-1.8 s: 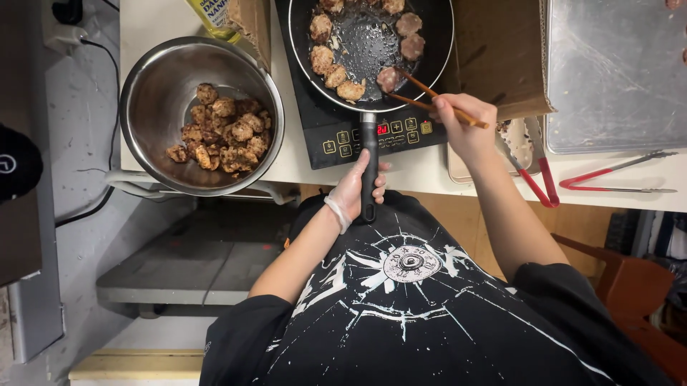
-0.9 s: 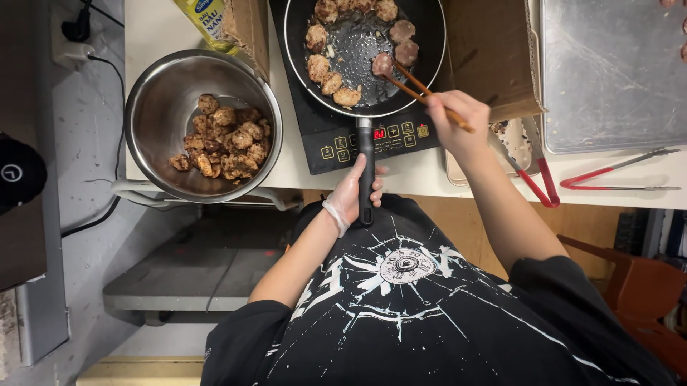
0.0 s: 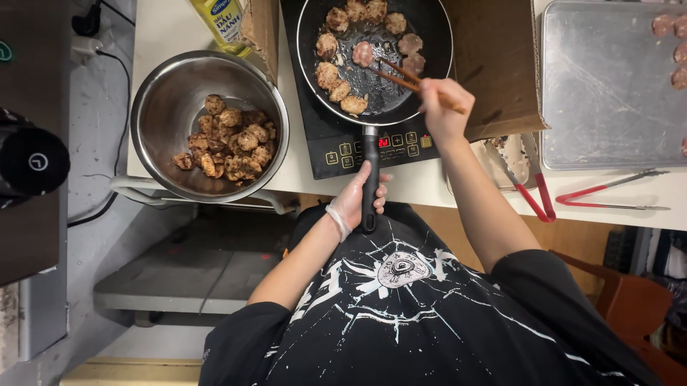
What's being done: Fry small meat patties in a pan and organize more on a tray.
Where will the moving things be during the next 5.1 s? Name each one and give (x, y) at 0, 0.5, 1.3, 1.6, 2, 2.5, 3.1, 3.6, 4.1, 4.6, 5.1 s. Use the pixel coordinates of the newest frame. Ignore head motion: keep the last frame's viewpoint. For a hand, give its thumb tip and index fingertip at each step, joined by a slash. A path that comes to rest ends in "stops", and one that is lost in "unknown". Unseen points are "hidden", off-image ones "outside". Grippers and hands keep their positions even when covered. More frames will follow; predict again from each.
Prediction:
wooden chopsticks: (419, 86) (399, 71) (389, 63) (392, 55) (382, 56) (447, 58) (470, 70) (437, 97) (441, 87) (464, 70) (453, 62)
small meat patty: (363, 54) (357, 40) (347, 40) (348, 29) (346, 38) (380, 102) (375, 98) stops
small meat patty: (413, 63) (413, 63) (413, 63) (413, 63) (413, 63) (413, 63) (413, 63) (416, 56) (420, 47) (397, 92) (400, 92)
right hand: (431, 78)/(425, 86) (403, 68)/(401, 73) (393, 59)/(389, 65) (401, 53)/(397, 58) (376, 65)/(380, 64) (458, 23)/(450, 49) (474, 49)/(466, 66) (427, 113)/(434, 107) (428, 103)/(437, 95) (481, 38)/(470, 62) (447, 58)/(449, 59)

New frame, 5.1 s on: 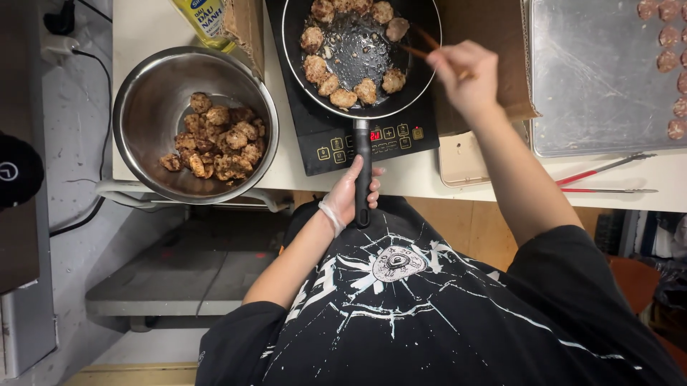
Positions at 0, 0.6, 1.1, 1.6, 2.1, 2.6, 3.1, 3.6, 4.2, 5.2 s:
wooden chopsticks: (440, 56) (412, 56) (438, 51) (441, 71) (445, 81) (432, 73) (416, 62) (429, 54) (444, 96) (456, 112)
black frying pan: (362, 41) (359, 45) (353, 49) (358, 60) stops
small meat patty: (397, 29) (397, 19) (387, 29) (387, 29) (387, 29) (401, 35) (390, 22) (399, 34) (409, 68) (392, 46)
left hand: (357, 156)/(380, 175) (356, 157)/(379, 176) (354, 158)/(377, 177) (354, 178)/(356, 175) (395, 171)/(393, 138) (375, 201)/(373, 170) (315, 223)/(307, 207) (313, 220)/(307, 205) (314, 220)/(308, 207) (307, 216)/(301, 203)
right hand: (435, 53)/(436, 53) (399, 69)/(409, 67) (433, 46)/(437, 46) (434, 73)/(436, 71) (443, 79)/(444, 82) (421, 83)/(427, 77) (407, 84)/(415, 76) (428, 55)/(430, 54) (444, 89)/(446, 90) (449, 107)/(449, 112)

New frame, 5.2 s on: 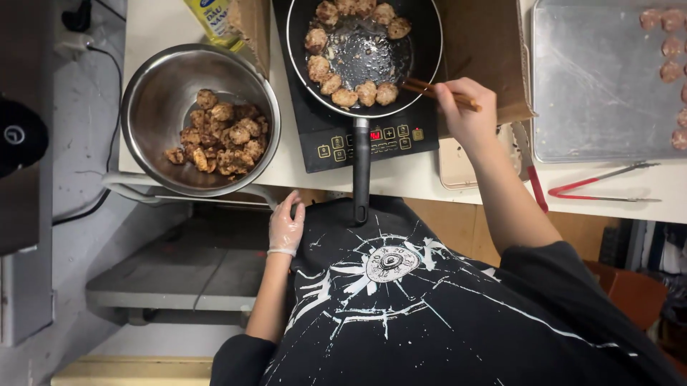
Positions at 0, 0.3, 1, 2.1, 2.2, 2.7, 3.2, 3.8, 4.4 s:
wooden chopsticks: (442, 93) (444, 95) (440, 138) (372, 88) (360, 89) (343, 92) (363, 91) (352, 68) (361, 87)
small meat patty: (331, 84) (331, 84) (331, 84) (331, 84) (331, 84) (295, 99) (285, 93) stops
left hand: (301, 205)/(295, 192) (304, 205)/(299, 193) (309, 219)/(307, 229) (267, 219)/(267, 209) (268, 217)/(268, 207) (265, 212)/(266, 202) stops
right hand: (435, 88)/(436, 94) (445, 87)/(443, 93) (455, 138)/(446, 142) (381, 79)/(374, 85) (371, 80)/(366, 86) (350, 91)/(349, 93) (367, 85)/(363, 90) (356, 65)/(358, 67) (366, 83)/(368, 87)

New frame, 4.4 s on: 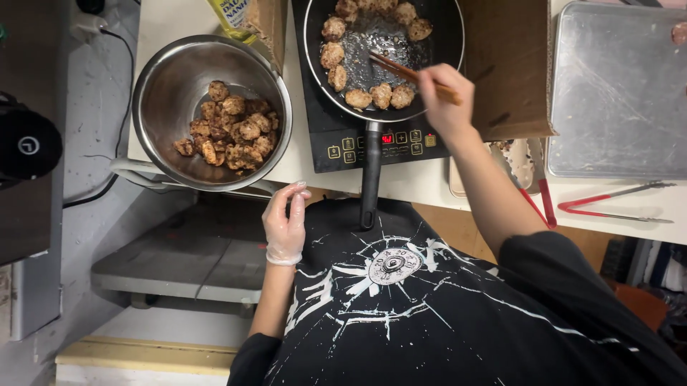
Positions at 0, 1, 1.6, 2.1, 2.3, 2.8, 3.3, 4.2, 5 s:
wooden chopsticks: (415, 78) (432, 82) (463, 83) (417, 86) (437, 73) (462, 77) (465, 114) (505, 157) (517, 150)
left hand: (299, 195)/(302, 186) (297, 194)/(299, 186) (298, 191)/(302, 184) (301, 190)/(304, 182) (300, 191)/(302, 183) (303, 190)/(306, 182) (315, 187)/(318, 179) (373, 195)/(373, 183) (387, 192)/(385, 197)
right hand: (422, 74)/(422, 78) (442, 75)/(441, 85) (475, 74)/(470, 85) (426, 81)/(425, 87) (446, 64)/(441, 73) (475, 65)/(467, 78) (468, 104)/(470, 112) (509, 157)/(506, 161) (547, 154)/(535, 157)

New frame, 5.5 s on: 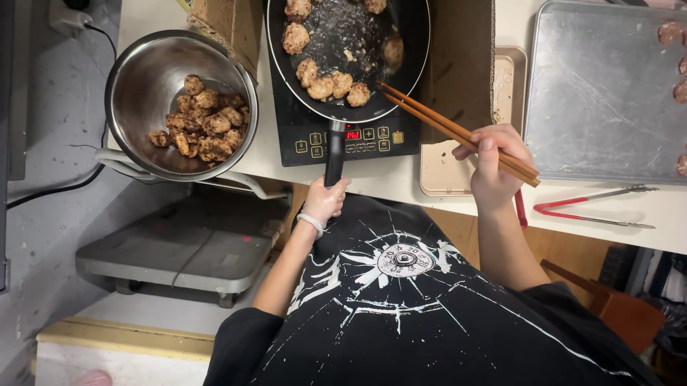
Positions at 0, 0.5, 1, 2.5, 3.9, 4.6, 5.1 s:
wooden chopsticks: (459, 134) (452, 123) (409, 81) (375, 92) (451, 185) (428, 211) (428, 211)
cooking oil bottle with blue cap: outside outside outside outside outside outside (285, 229)
small meat patty: (393, 49) (393, 49) (384, 32) (376, 32) stops
left hand: (348, 181)/(345, 183) (344, 176)/(344, 182) (342, 175)/(348, 181) (342, 169)/(353, 178) outside outside (320, 258)/(243, 227)
right hand: (488, 137)/(478, 141) (463, 117)/(459, 124) (420, 72)/(422, 78) (399, 79)/(395, 86) (443, 213)/(446, 195) (541, 233)/(581, 226) (334, 246)/(353, 217)

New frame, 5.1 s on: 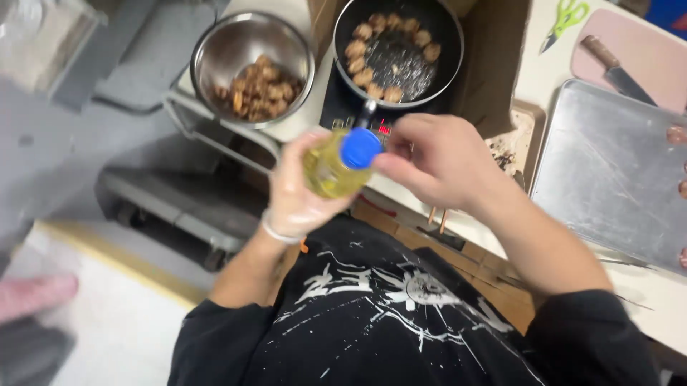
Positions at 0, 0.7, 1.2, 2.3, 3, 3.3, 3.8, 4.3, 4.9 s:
cooking oil bottle with blue cap: (336, 164) (378, 217) (394, 218) (402, 196) (399, 189) (398, 193) (395, 192) (363, 200) (314, 174)
left hand: (358, 188)/(319, 136) (399, 238)/(366, 188) (409, 240)/(384, 182) (419, 167)/(429, 121) (300, 123)/(297, 99) (282, 120)/(280, 98) (293, 123)/(292, 98) (390, 157)/(395, 96) (296, 156)/(273, 79)
right hand: (384, 156)/(398, 149) (390, 233)/(428, 222) (409, 233)/(449, 224) (389, 227)/(416, 184) (390, 202)/(405, 181) (389, 201)/(401, 187) (384, 205)/(396, 188) (359, 215)/(379, 180) (316, 206)/(337, 150)

